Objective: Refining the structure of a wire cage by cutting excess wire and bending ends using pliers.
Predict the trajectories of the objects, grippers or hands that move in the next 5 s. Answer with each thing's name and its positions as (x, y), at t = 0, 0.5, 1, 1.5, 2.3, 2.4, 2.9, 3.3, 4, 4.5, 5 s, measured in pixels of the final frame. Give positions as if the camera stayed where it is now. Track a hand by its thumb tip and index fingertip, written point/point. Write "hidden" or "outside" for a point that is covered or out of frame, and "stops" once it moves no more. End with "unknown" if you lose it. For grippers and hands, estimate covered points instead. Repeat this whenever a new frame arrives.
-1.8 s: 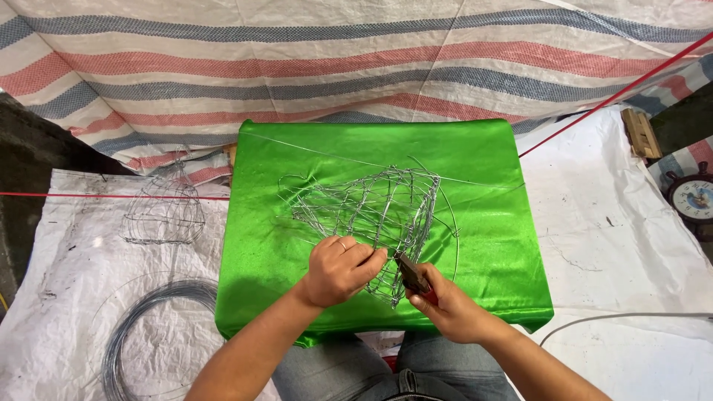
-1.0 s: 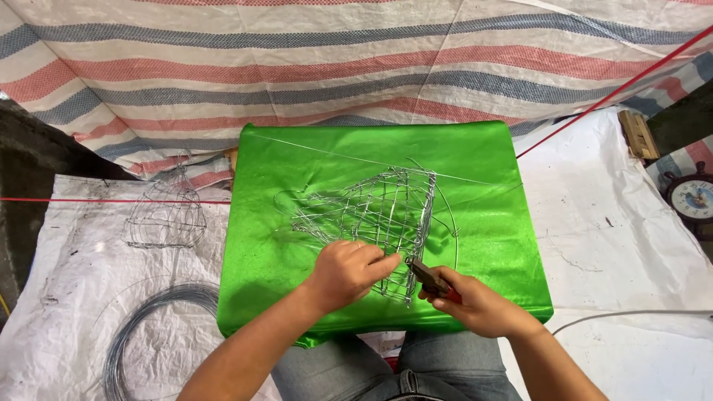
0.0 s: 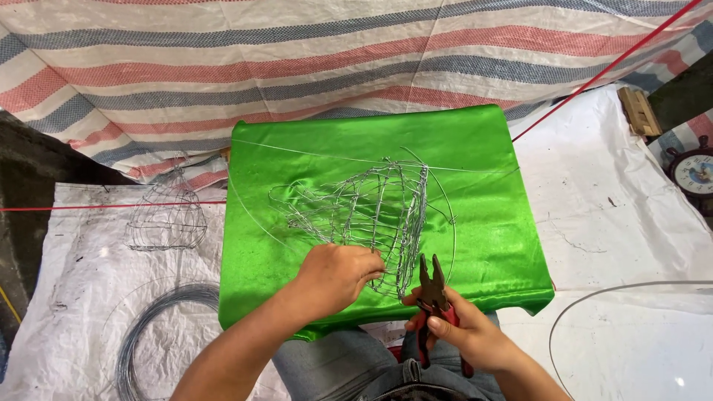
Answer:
red-and-black pliers: (437, 310) (435, 303) (444, 327) (429, 327) (445, 325) (437, 327) (438, 330) (444, 330) (474, 329) (482, 299) (483, 270)
left hand: (376, 272)/(379, 272) (385, 276)/(395, 271) (397, 272)/(402, 265) (400, 270)/(404, 264) (402, 271)/(402, 267) (404, 272)/(405, 266) (404, 278)/(408, 274) (404, 276)/(406, 274) (393, 284)/(397, 284) (398, 272)/(398, 275) (404, 263)/(405, 263)
right hand: (430, 319)/(412, 296) (429, 306)/(416, 277) (441, 336)/(422, 297) (427, 322)/(407, 299) (444, 330)/(421, 302) (440, 337)/(415, 306) (441, 322)/(412, 303) (445, 315)/(418, 303) (475, 320)/(441, 318) (485, 321)/(471, 275) (490, 295)/(470, 245)

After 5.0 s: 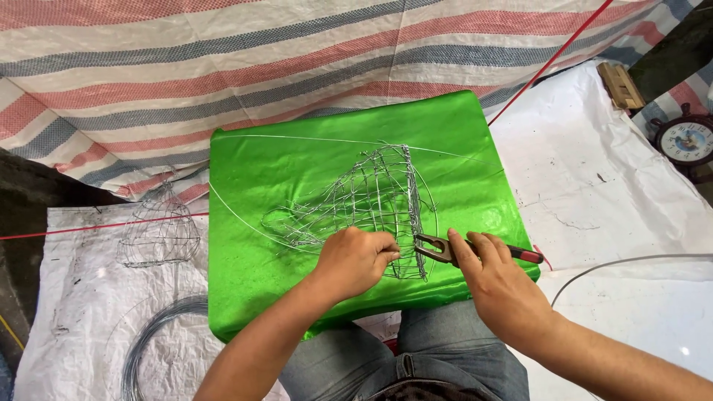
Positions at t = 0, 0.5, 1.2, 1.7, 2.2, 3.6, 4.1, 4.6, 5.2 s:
red-and-black pliers: (470, 254) (465, 253) (469, 255) (465, 254) (464, 252) (431, 315) (429, 314) (481, 277) (468, 250)
left hand: (391, 254)/(393, 254) (390, 251)/(390, 251) (392, 253)/(393, 253) (392, 254)/(393, 254) (389, 265)/(393, 274) (411, 263)/(410, 263) (409, 269)/(411, 270) (399, 258)/(400, 256) (391, 252)/(392, 251)
right hand: (480, 277)/(455, 230) (472, 276)/(447, 229) (485, 280)/(449, 231) (468, 266)/(447, 226) (455, 256)/(443, 234) (431, 308)/(407, 295) (430, 307)/(404, 305) (479, 297)/(469, 256) (494, 265)/(461, 231)

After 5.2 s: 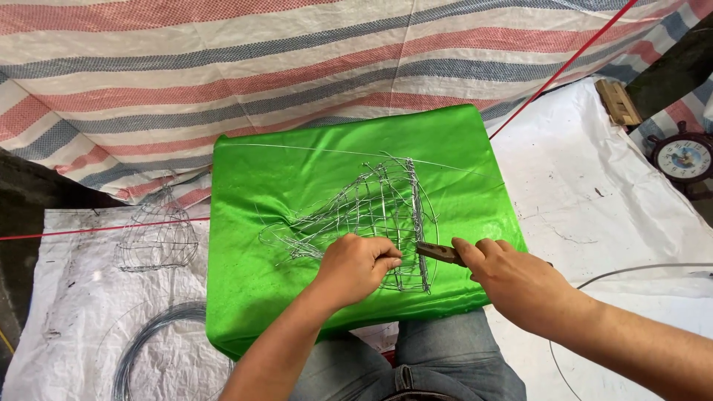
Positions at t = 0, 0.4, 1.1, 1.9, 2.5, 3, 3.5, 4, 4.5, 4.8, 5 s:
cone-shaped wire cage: (367, 223) (360, 230) (351, 261) (376, 263) (368, 264) (364, 268) (393, 271) (413, 275) (416, 277) (401, 274) (390, 273)
red-and-black pliers: (470, 261) (464, 255) (441, 285) (477, 297) (468, 299) (472, 300) (526, 319) (555, 330) (559, 333) (525, 317) (500, 309)
left hand: (394, 260)/(395, 260) (388, 252)/(390, 257) (365, 264)/(371, 266) (411, 276)/(408, 279) (399, 276)/(396, 281) (386, 277)/(385, 284) (442, 289)/(437, 291) (464, 305)/(466, 305) (475, 313)/(476, 312) (453, 307)/(448, 305) (436, 305)/(430, 305)
right hand: (496, 276)/(464, 241) (466, 269)/(460, 245) (442, 305)/(423, 281) (480, 325)/(473, 299) (457, 321)/(455, 302) (468, 318)/(459, 306) (529, 339)/(527, 332) (543, 344)/(556, 340) (547, 346)/(554, 342) (515, 329)/(513, 306) (483, 319)/(479, 298)

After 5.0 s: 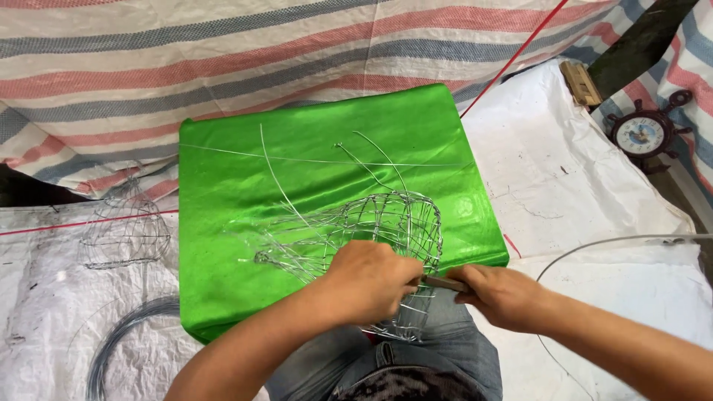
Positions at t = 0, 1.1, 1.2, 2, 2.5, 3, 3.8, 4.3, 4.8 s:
cone-shaped wire cage: (363, 256) (368, 259) (363, 259) (343, 244) (346, 249) (365, 242) (352, 211) (345, 216) (345, 195)
red-and-black pliers: (472, 290) (493, 294) (485, 289) (457, 227) (445, 231) (439, 234) stops
left hand: (409, 286)/(403, 287) (419, 286)/(407, 290) (409, 284)/(405, 282) (369, 249)/(369, 255) (373, 264)/(363, 270) (390, 260)/(376, 239) (360, 259)/(332, 253) (355, 253)/(324, 251) (359, 209)/(339, 200)
right hand: (457, 300)/(454, 280) (494, 310)/(492, 282) (477, 301)/(474, 276) (451, 237)/(455, 214) (438, 237)/(450, 209) (407, 261)/(402, 241) (394, 287)/(404, 274) (374, 271)/(390, 221) (372, 237)/(386, 194)

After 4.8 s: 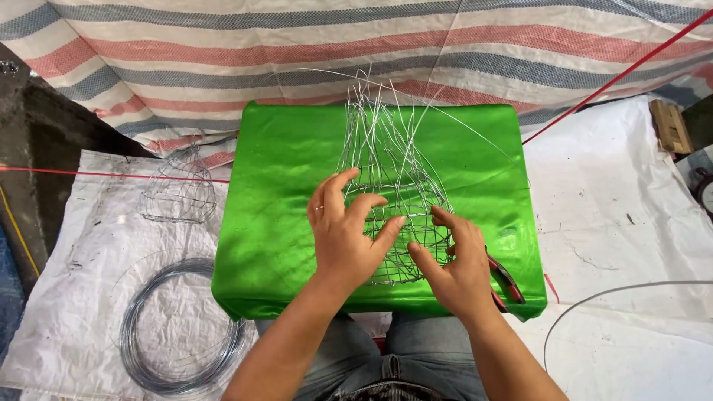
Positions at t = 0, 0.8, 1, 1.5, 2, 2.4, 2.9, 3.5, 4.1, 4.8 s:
cone-shaped wire cage: (390, 200) (389, 201) (388, 203) (395, 203) (404, 207) (403, 208) (388, 204) (408, 216) (415, 222) (408, 219)
red-and-black pliers: (490, 267) (479, 255) (479, 254) (453, 322) (451, 313) (450, 305) (421, 285) (467, 327) (483, 344) (459, 330)
left hand: (403, 218)/(383, 205) (401, 198)/(388, 215) (400, 200)/(387, 214) (412, 197)/(396, 215) (435, 207)/(417, 218) (436, 208)/(418, 221) (406, 203)/(393, 220) (441, 221)/(424, 235) (454, 239)/(436, 250) (444, 236)/(427, 250)
right hand: (409, 247)/(432, 207) (462, 267)/(482, 244) (467, 268)/(486, 249) (440, 337)/(432, 319) (438, 328)/(429, 314) (430, 320)/(430, 309) (400, 290)/(402, 281) (457, 341)/(447, 333) (471, 354)/(460, 345) (443, 345)/(439, 338)

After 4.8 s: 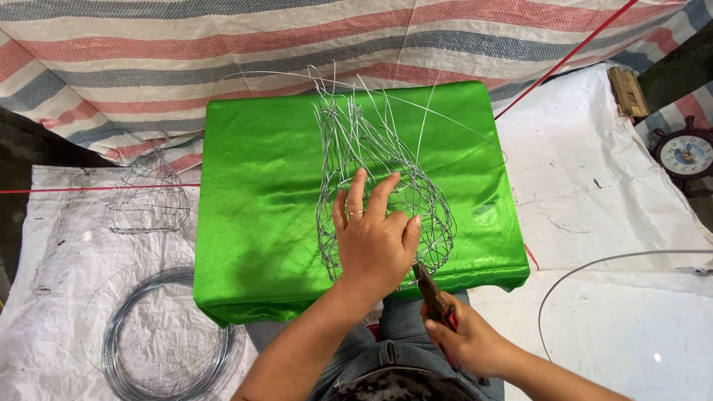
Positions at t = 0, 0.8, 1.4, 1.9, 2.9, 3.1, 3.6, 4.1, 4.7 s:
cone-shaped wire cage: (380, 205) (368, 201) (362, 197) (359, 195) (362, 210) (361, 210) (367, 210) (370, 200) (371, 201)
red-and-black pliers: (440, 309) (407, 293) (470, 257) (471, 229) (472, 251) stops
left hand: (417, 218)/(402, 234) (392, 219)/(380, 235) (376, 198)/(366, 217) (376, 197)/(364, 214) (389, 239)/(377, 248) (386, 238)/(376, 248) (383, 250)/(373, 248) (388, 251)/(361, 226) (378, 257)/(367, 223)
right hand: (427, 325)/(422, 319) (395, 302)/(393, 297) (467, 281)/(462, 265) (462, 240)/(476, 217) (391, 256)/(397, 227) (390, 257)/(397, 226) (398, 248)/(405, 218) (398, 185)/(403, 170) (399, 194)/(402, 176)

